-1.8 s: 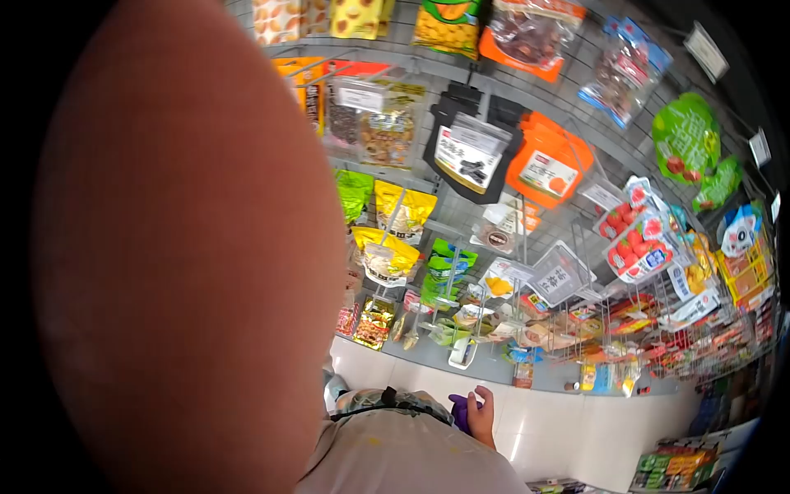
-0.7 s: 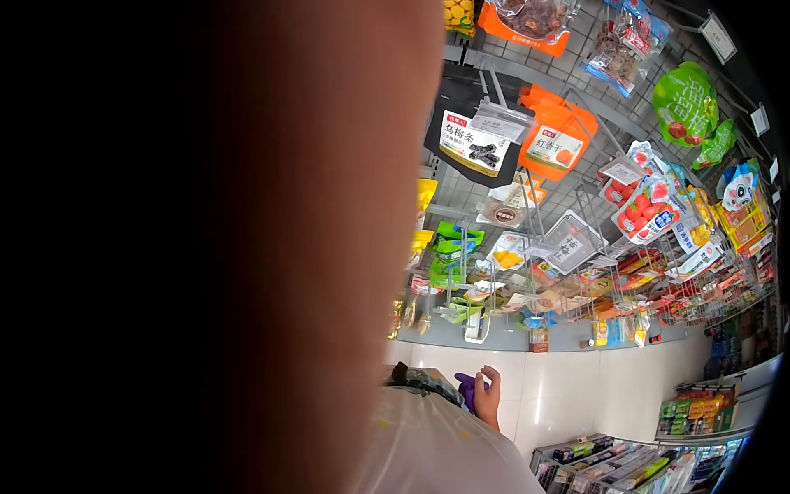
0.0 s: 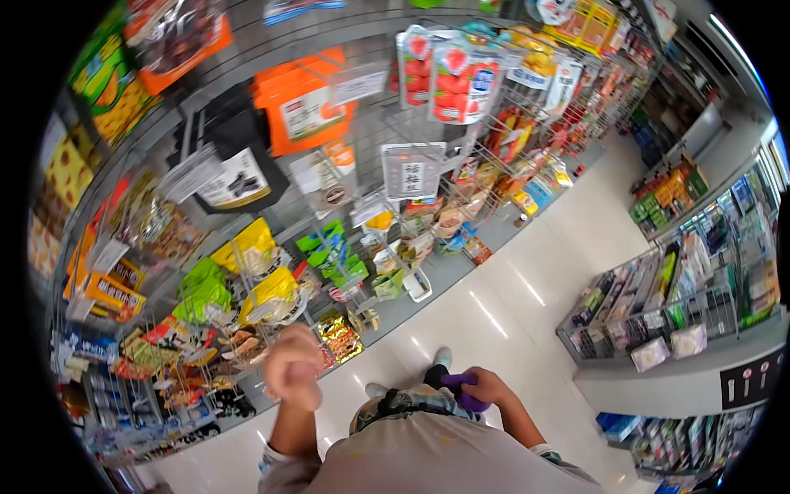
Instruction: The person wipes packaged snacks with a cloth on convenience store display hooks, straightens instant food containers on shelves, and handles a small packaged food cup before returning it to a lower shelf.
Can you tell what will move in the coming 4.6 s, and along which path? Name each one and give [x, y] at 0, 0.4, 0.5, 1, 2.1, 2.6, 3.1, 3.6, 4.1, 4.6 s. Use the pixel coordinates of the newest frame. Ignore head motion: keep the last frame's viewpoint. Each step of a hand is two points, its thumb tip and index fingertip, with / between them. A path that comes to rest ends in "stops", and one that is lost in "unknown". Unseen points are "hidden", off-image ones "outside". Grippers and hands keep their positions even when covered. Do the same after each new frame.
purple and gray cleaning cloth: [465, 390] [477, 357] [494, 348] [561, 305] [625, 201] [642, 165] [647, 152] [651, 143] [653, 140] [659, 138]
left hand: [313, 368]/[317, 364] [475, 376]/[457, 343] [493, 363]/[481, 330] [553, 297]/[559, 279] [626, 192]/[622, 190] [640, 159]/[636, 157] [640, 147]/[635, 142] [655, 141]/[655, 143] [652, 138]/[651, 139] [657, 134]/[657, 134]
right hand: [462, 386]/[464, 376] [483, 355]/[476, 350] [502, 344]/[492, 339] [566, 313]/[558, 309] [630, 203]/[630, 203] [647, 160]/[642, 163] [651, 148]/[648, 148] [654, 149]/[652, 151] [654, 142]/[655, 142] [660, 137]/[660, 138]

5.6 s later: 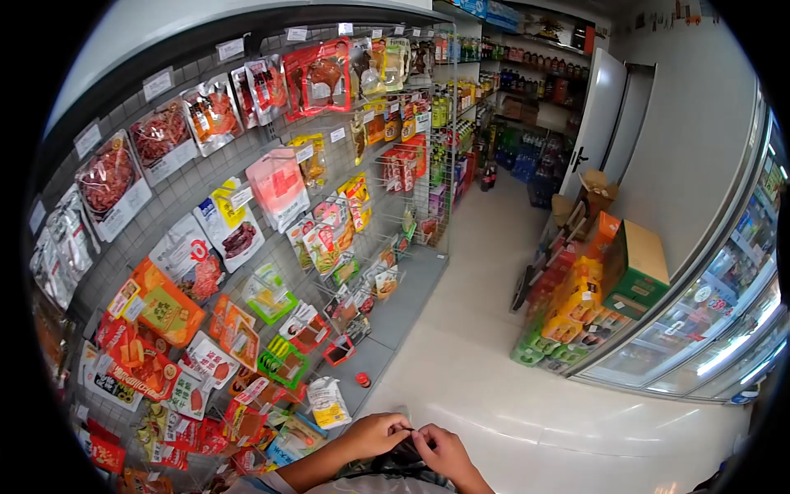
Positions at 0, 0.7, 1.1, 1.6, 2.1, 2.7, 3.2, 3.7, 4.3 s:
purple and gray cleaning cloth: [405, 450] [381, 323] [361, 302] [346, 318] [366, 296] [407, 247] [426, 245] [408, 255] [373, 291]
left hand: [410, 433]/[407, 428] [379, 316]/[380, 314] [357, 305]/[357, 302] [346, 308]/[345, 307] [362, 303]/[362, 304] [415, 241]/[412, 254] [430, 247]/[427, 257] [413, 289]/[407, 294] [373, 290]/[370, 283]
right hand: [415, 434]/[420, 437] [383, 319]/[387, 317] [364, 298]/[365, 295] [352, 314]/[352, 309] [372, 298]/[372, 294] [421, 245]/[419, 244] [426, 246]/[410, 259] [420, 265]/[441, 281] [402, 309]/[406, 318]

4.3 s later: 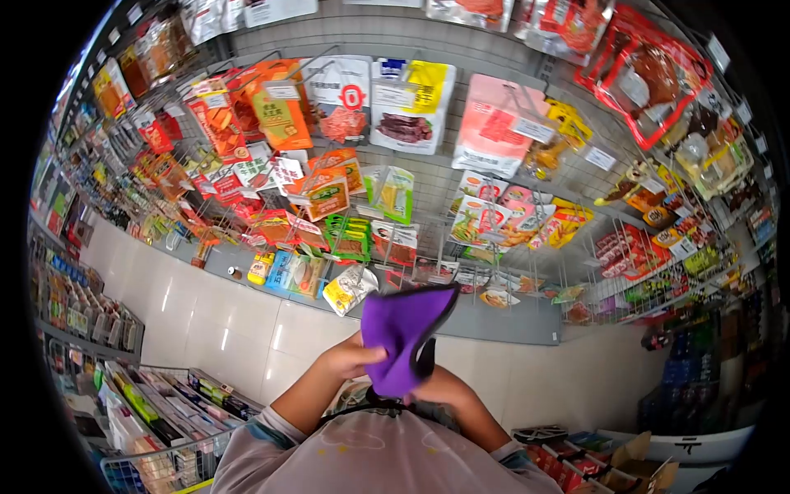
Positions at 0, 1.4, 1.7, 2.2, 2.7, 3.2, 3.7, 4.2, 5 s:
purple and gray cleaning cloth: [401, 337] [333, 363] [280, 382] [212, 382] [197, 365] [208, 358] [191, 305] [184, 336] [134, 354]
left hand: [380, 350]/[406, 333] [295, 380]/[285, 410] [247, 371]/[244, 400] [195, 382]/[205, 419] [206, 379]/[220, 389] [185, 347]/[192, 374] [189, 328]/[210, 333] [188, 323]/[197, 352] [134, 360]/[149, 368]
right hand: [396, 377]/[393, 382] [400, 308]/[381, 298] [321, 372]/[318, 401] [223, 352]/[245, 401] [190, 364]/[193, 363] [219, 315]/[222, 345] [202, 327]/[220, 340] [161, 298]/[154, 323] [131, 348]/[137, 349]

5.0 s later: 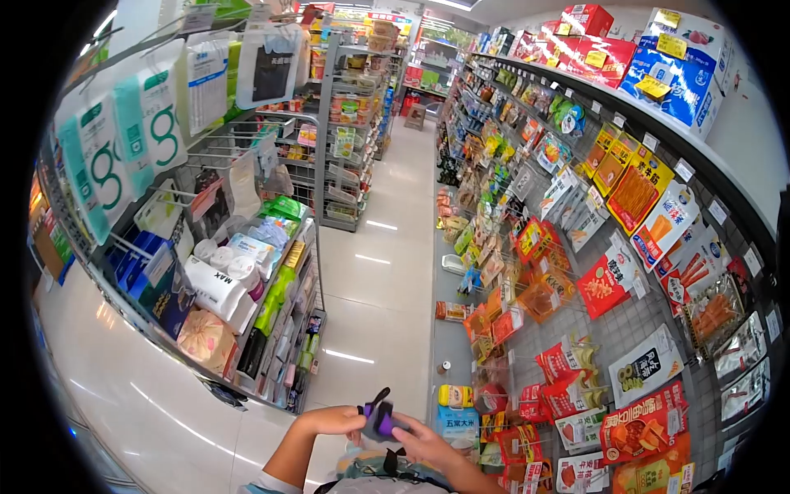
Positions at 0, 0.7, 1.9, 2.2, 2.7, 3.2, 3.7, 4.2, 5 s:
purple and gray cleaning cloth: [378, 419] [404, 349] [436, 243] [417, 213] [419, 187] [435, 158] [432, 140] [427, 148] [434, 121]
left hand: [370, 422]/[366, 440] [390, 325]/[409, 318] [440, 237]/[436, 234] [416, 197]/[410, 199] [424, 177]/[421, 180] [435, 141]/[433, 143] [436, 148]/[437, 151] [422, 144]/[421, 144] [433, 113]/[430, 113]
right hand: [393, 431]/[386, 419] [421, 341]/[421, 334] [433, 254]/[434, 244] [425, 226]/[423, 228] [421, 193]/[417, 192] [441, 170]/[436, 179] [437, 134]/[435, 131] [428, 149]/[427, 147] [430, 124]/[428, 131]

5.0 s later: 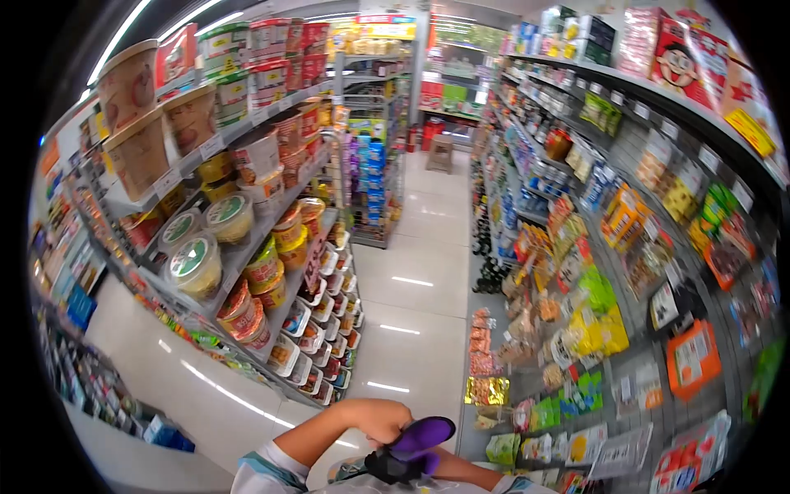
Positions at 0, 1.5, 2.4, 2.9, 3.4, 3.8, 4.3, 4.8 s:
purple and gray cleaning cloth: [412, 450] [370, 232] [196, 194] [194, 201] [192, 204] stops
left hand: [404, 445]/[393, 446] [356, 226]/[352, 196] [176, 221]/[173, 224] [186, 224]/[175, 227] [188, 226]/[176, 224] [191, 223]/[181, 230] stops
right hand: [403, 442]/[398, 458] [376, 215]/[372, 216] [187, 205]/[191, 206] [181, 206]/[185, 202] [185, 206]/[182, 191] [186, 206]/[184, 192] [185, 208]/[186, 191] [184, 217]/[180, 195]

